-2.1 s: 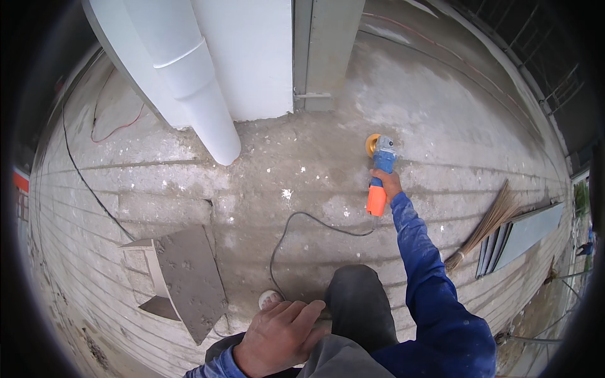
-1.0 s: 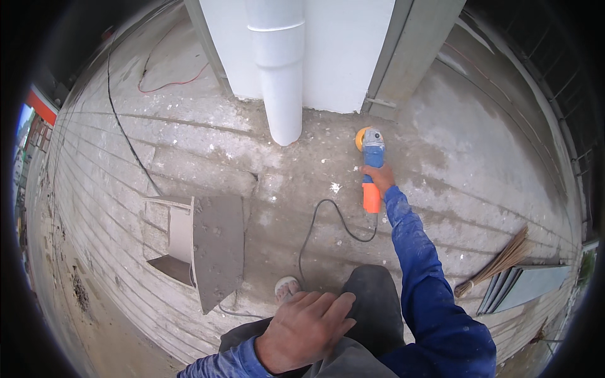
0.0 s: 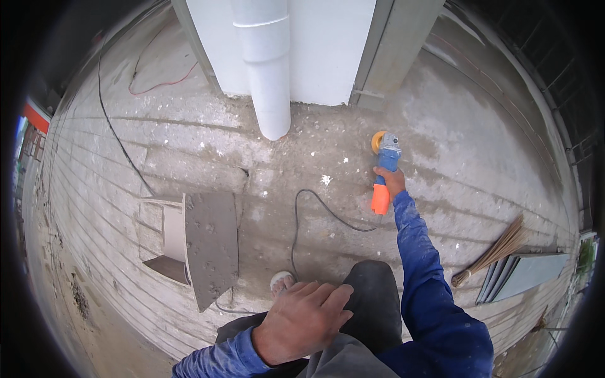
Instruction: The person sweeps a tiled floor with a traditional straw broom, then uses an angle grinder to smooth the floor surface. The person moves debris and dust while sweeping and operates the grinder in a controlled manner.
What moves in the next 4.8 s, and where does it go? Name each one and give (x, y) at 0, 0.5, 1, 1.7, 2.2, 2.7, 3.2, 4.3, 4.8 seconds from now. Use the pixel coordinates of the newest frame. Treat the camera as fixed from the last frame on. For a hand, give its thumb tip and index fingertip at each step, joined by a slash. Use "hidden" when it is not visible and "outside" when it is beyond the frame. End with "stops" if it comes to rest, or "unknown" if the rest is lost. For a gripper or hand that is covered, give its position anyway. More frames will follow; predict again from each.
blue and orange angle grinder: (386, 168) (368, 166) (332, 157) (320, 156) (315, 182) (325, 174) (304, 190) (343, 188) (368, 205)
black grinder power cord: (298, 194) (298, 194) (298, 194) (298, 194) (298, 194) (298, 194) (267, 246) (374, 262) (374, 262)
left hand: (345, 316)/(349, 290) (365, 311)/(371, 285) (369, 313)/(373, 288) (354, 317)/(353, 295) (362, 310)/(361, 291) (308, 267)/(300, 258) (278, 291)/(274, 288) (221, 318)/(216, 307) (344, 319)/(348, 297)
right hand: (375, 168)/(380, 169) (357, 169)/(361, 169) (321, 162)/(327, 160) (309, 162)/(315, 161) (309, 188)/(315, 183) (314, 181)/(321, 178) (297, 202)/(303, 196) (331, 193)/(336, 190) (354, 208)/(359, 205)

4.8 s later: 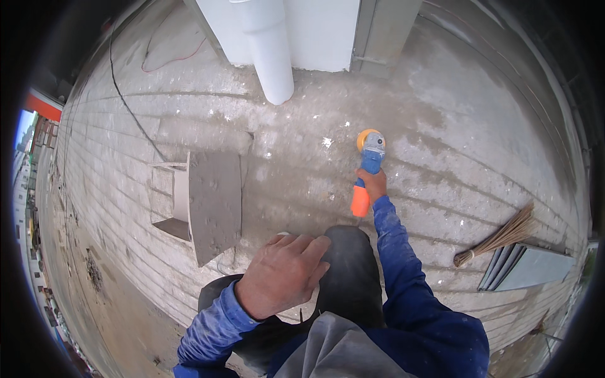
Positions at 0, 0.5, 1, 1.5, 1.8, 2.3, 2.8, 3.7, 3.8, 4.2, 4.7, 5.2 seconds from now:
blue and orange angle grinder: (369, 169) (393, 175) (339, 155) (336, 146) (362, 144) (436, 209) (413, 167) (438, 176) (414, 182) (423, 219) (406, 212) (415, 217)
left hand: (320, 270)/(324, 246) (304, 247)/(303, 230) (331, 241)/(331, 225) (328, 236)/(327, 218) (327, 234)/(328, 214) (314, 239)/(320, 219) (321, 242)/(326, 223) (319, 240)/(321, 221) (324, 241)/(327, 222) (314, 241)/(318, 222) (314, 239)/(315, 221) (336, 240)/(340, 221)
right hand: (354, 172)/(360, 170) (378, 175)/(382, 174) (330, 161)/(340, 157) (330, 148)/(337, 146) (355, 147)/(361, 146) (426, 201)/(427, 202) (403, 165)/(407, 166) (433, 172)/(433, 174) (405, 182)/(408, 182) (412, 217)/(415, 217) (397, 214)/(402, 213) (407, 221)/(412, 219)

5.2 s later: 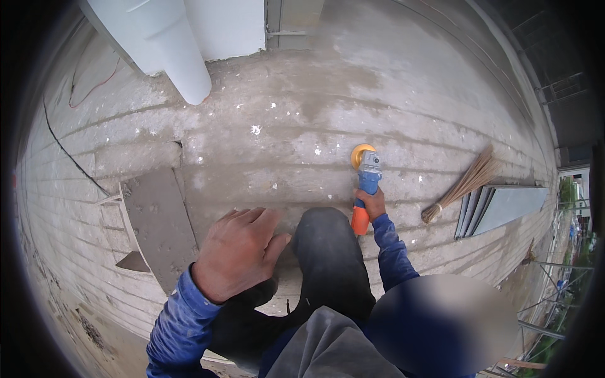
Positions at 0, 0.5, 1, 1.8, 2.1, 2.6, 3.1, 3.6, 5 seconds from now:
blue and orange angle grinder: (367, 184) (359, 183) (363, 184) (365, 184) (353, 199) (345, 185) (342, 171) (341, 167) (398, 170)
left hand: (278, 240)/(276, 217) (290, 231)/(292, 209) (244, 245)/(238, 226) (261, 243)/(260, 225) (267, 246)/(267, 227) (284, 245)/(285, 224) (265, 251)/(262, 228) (267, 245)/(264, 224) (292, 243)/(294, 221)
right hand: (359, 190)/(364, 187) (347, 190)/(353, 185) (349, 192)/(355, 188) (354, 188)/(358, 186) (344, 208)/(349, 203) (334, 192)/(340, 187) (330, 179)/(336, 174) (330, 177)/(336, 172) (393, 166)/(392, 168)

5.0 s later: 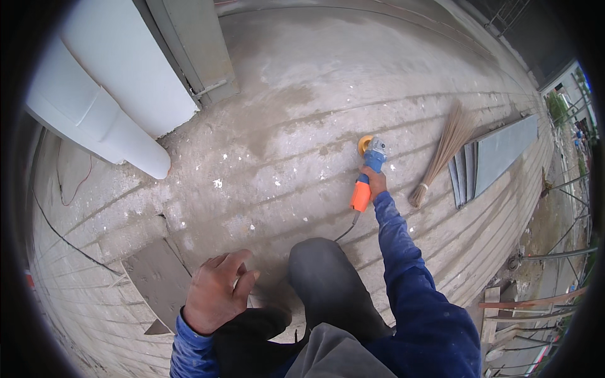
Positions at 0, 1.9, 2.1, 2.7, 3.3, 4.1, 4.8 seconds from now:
blue and orange angle grinder: (370, 169) (365, 114) (367, 114) (398, 133) (394, 128) (369, 147) (393, 177)
left hand: (252, 275)/(248, 256) (226, 291)/(224, 276) (223, 295)/(221, 279) (205, 299)/(201, 287) (215, 301)/(212, 285) (230, 300)/(223, 282) (228, 296)/(219, 277)
right hand: (362, 168)/(364, 168) (356, 110)/(359, 114) (357, 108)/(360, 114) (394, 122)/(395, 128) (388, 117)/(389, 123) (362, 143)/(364, 146) (386, 178)/(388, 179)

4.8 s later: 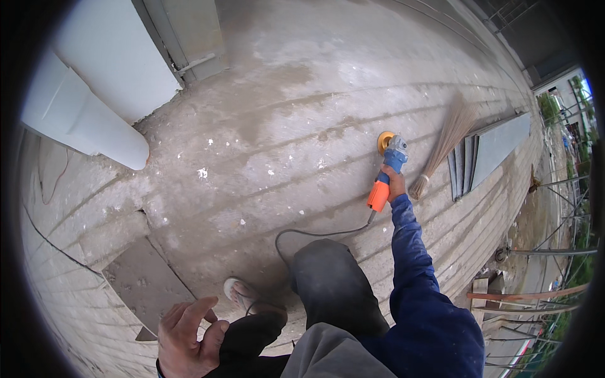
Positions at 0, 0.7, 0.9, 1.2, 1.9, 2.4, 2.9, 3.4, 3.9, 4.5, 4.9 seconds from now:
blue and orange angle grinder: (389, 167) (368, 195) (373, 201) (403, 178) (401, 174) (400, 184) (327, 200) (237, 229) (266, 211) (268, 215) (272, 225)
left hand: (224, 324)/(209, 302) (237, 310)/(229, 286) (231, 306)/(219, 286) (224, 312)/(212, 291) (237, 307)/(226, 285) (236, 306)/(230, 284) (247, 313)/(241, 289) (237, 361)/(218, 347) (234, 344)/(219, 332) (239, 344)/(227, 336) (238, 341)/(229, 341)
right hand: (382, 168)/(383, 169) (360, 202)/(364, 198) (366, 209)/(370, 204) (393, 177)/(393, 179) (397, 174)/(398, 175) (398, 184)/(399, 184) (325, 217)/(330, 204) (247, 246)/(245, 226) (271, 229)/(272, 211) (269, 235)/(274, 217) (278, 242)/(279, 223)

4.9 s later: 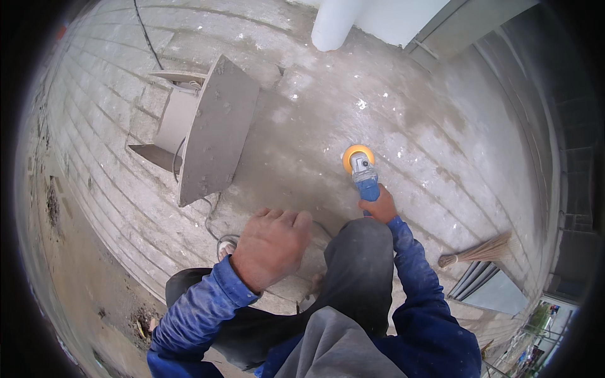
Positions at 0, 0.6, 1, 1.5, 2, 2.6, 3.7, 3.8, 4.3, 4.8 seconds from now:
blue and orange angle grinder: (367, 186) (371, 169) (385, 162) (360, 185) (362, 173) (403, 205) (336, 377) outside outside (260, 359)
black grinder power cord: (320, 225) (320, 225) (320, 225) (320, 225) (320, 225) (324, 265) outside outside (245, 376) (165, 267)
left hand: (305, 237)/(299, 229) (317, 234)/(315, 224) (323, 229)/(322, 218) (338, 226)/(337, 216) (325, 239)/(327, 228) (317, 254)/(309, 237) outside outside outside (123, 329)/(123, 318)
right hand: (361, 201)/(370, 190) (359, 185)/(370, 178) (373, 173)/(381, 169) (359, 202)/(367, 189) (355, 187)/(364, 175) (393, 206)/(393, 206) (333, 377)/(321, 373) outside outside (254, 353)/(255, 352)

